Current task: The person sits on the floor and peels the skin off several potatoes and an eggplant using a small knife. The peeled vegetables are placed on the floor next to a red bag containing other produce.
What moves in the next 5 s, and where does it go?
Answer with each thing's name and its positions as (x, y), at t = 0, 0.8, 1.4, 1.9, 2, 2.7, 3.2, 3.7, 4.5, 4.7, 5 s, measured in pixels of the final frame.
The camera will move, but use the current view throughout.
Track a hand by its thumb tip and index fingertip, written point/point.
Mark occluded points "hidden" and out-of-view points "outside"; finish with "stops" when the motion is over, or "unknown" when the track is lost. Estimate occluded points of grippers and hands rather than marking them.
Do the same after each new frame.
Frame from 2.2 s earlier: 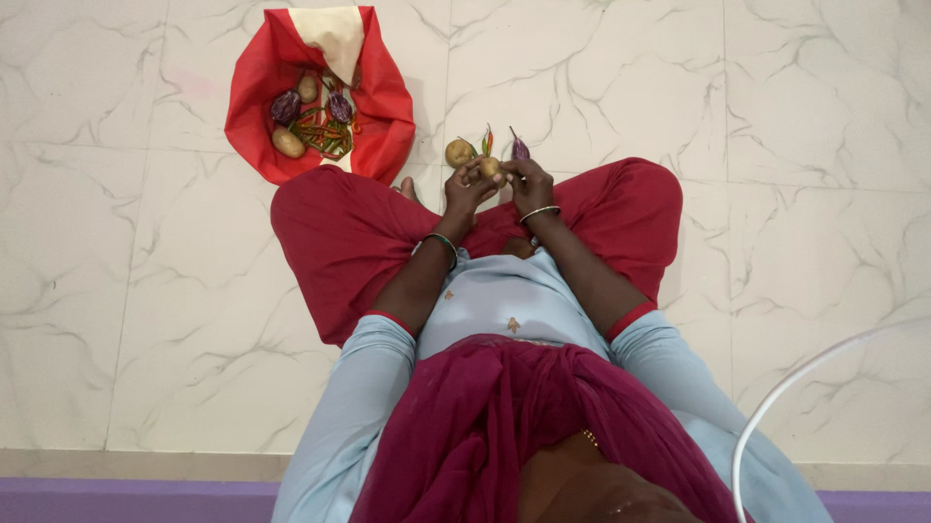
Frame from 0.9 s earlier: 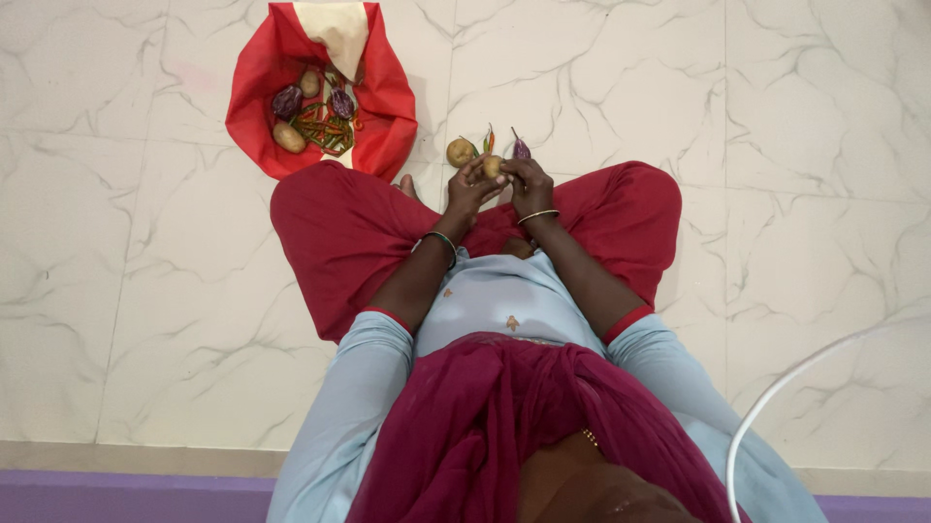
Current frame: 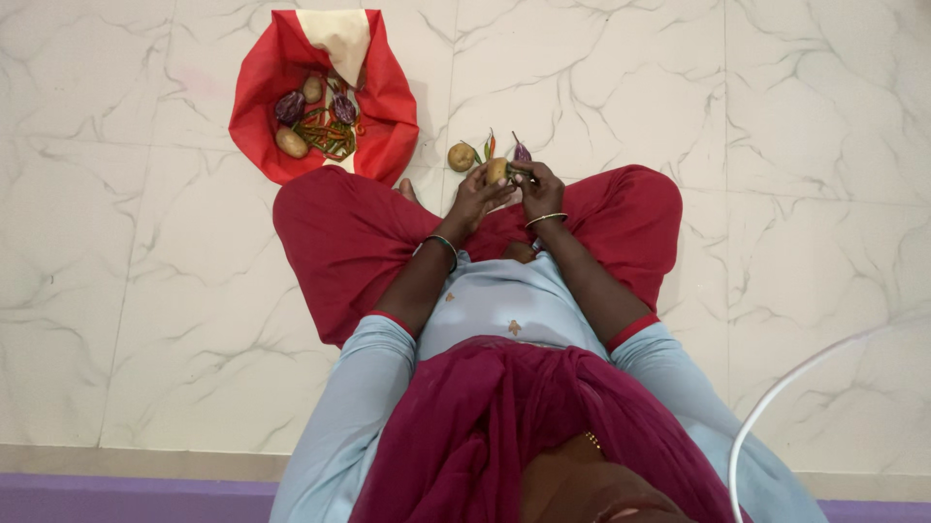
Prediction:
left hand: (502, 181)/(499, 161) (505, 187)/(497, 166) (495, 180)/(482, 161) (496, 182)/(480, 162) (499, 185)/(488, 163) (504, 186)/(491, 165) (508, 198)/(499, 166) (508, 199)/(498, 167) (502, 186)/(486, 168) (505, 194)/(499, 170) (503, 192)/(495, 170)

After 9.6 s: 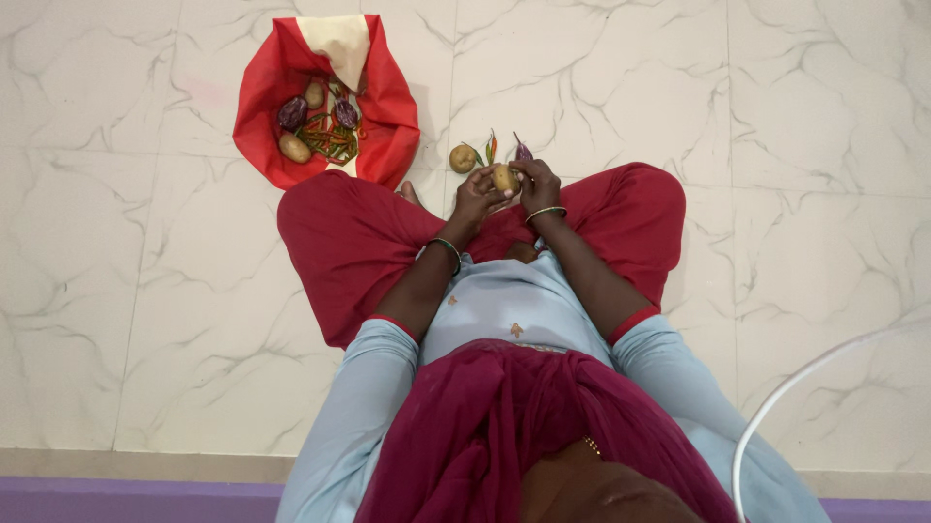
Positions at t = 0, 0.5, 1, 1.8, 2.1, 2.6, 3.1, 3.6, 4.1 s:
oval potato: (505, 179) (502, 175) (476, 89) (459, 117) stops
small round potato: hidden hidden (485, 155) (485, 155) (485, 155) (461, 146) (441, 138) hidden hidden
small dark knife: (521, 176) (522, 175) (590, 135) (565, 159) stops
left hand: (507, 192)/(498, 169) (504, 187)/(494, 164) (493, 101)/(470, 69) (461, 130)/(467, 103) (456, 131)/(471, 103) (491, 171)/(497, 164) (448, 147)/(437, 130) (480, 155)/(453, 108) (475, 151)/(463, 114)
right hand: (523, 174)/(513, 163) (526, 171)/(516, 161) (596, 134)/(593, 124) (569, 161)/(564, 149) stops

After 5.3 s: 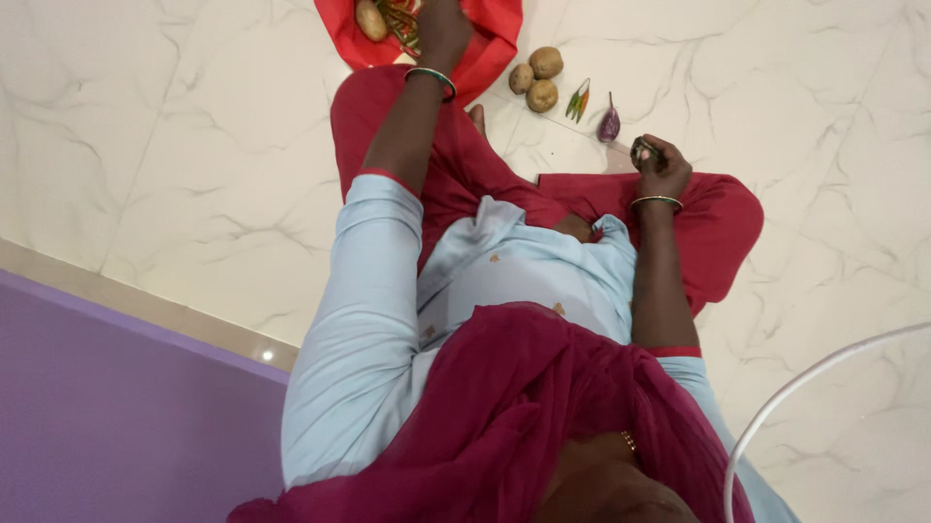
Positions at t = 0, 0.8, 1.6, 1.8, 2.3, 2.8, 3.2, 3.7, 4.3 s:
small striped purple eggplant: hidden hidden outside (560, 69) (581, 155) (581, 155) (588, 160) (587, 159) (585, 170)
small dark knife: (644, 153) (636, 158) (642, 150) (642, 149) (638, 155) (595, 163) hidden hidden hidden
left hand: (464, 7)/(461, 5) (442, 20)/outside outside (562, 62)/(574, 43) (588, 171)/(584, 137) (587, 171)/(587, 133) (590, 177)/(592, 135) (589, 179)/(592, 139) (591, 182)/(597, 141)
right hand: (645, 153)/(646, 138) (637, 162)/(638, 145) (640, 155)/(649, 139) (640, 153)/(650, 136) (644, 160)/(642, 142) (605, 171)/(595, 155) (610, 170)/(603, 152) (609, 174)/(598, 158) (602, 178)/(601, 159)

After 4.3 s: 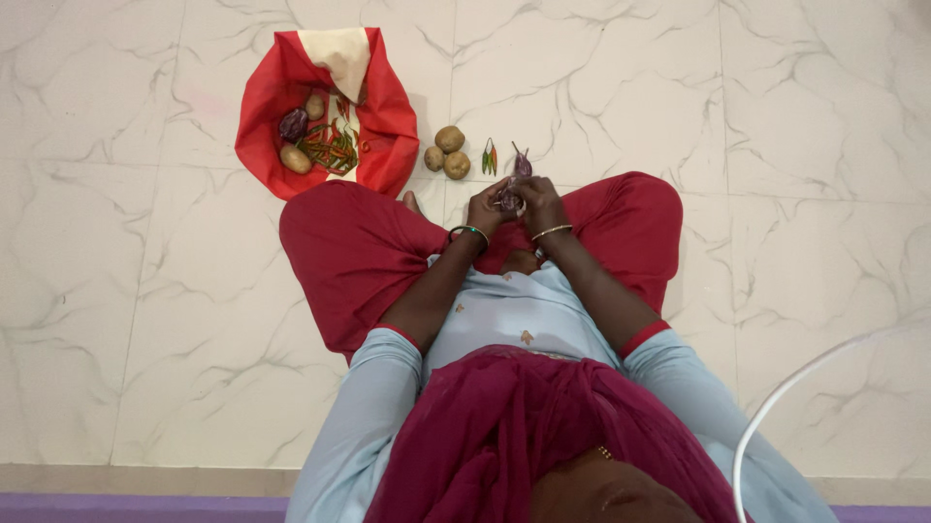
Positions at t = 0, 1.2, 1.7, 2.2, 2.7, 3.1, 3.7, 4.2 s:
right hand: (524, 203)/(514, 188) (524, 194)/(509, 188) (510, 213)/(498, 201) (518, 201)/(506, 189) (523, 192)/(511, 183) stops

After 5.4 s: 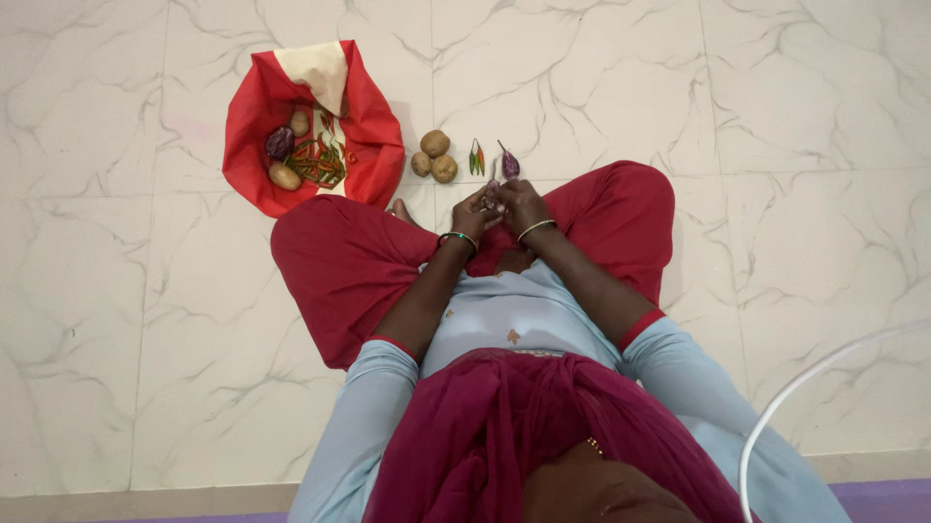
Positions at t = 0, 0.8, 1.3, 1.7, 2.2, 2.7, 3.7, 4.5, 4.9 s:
right hand: (504, 203)/(493, 196) (508, 198)/(498, 191) (508, 205)/(499, 195) (511, 197)/(500, 188) (520, 189)/(504, 183) (518, 197)/(501, 187) (515, 186)/(507, 177) (524, 185)/(512, 176) (513, 193)/(500, 186)

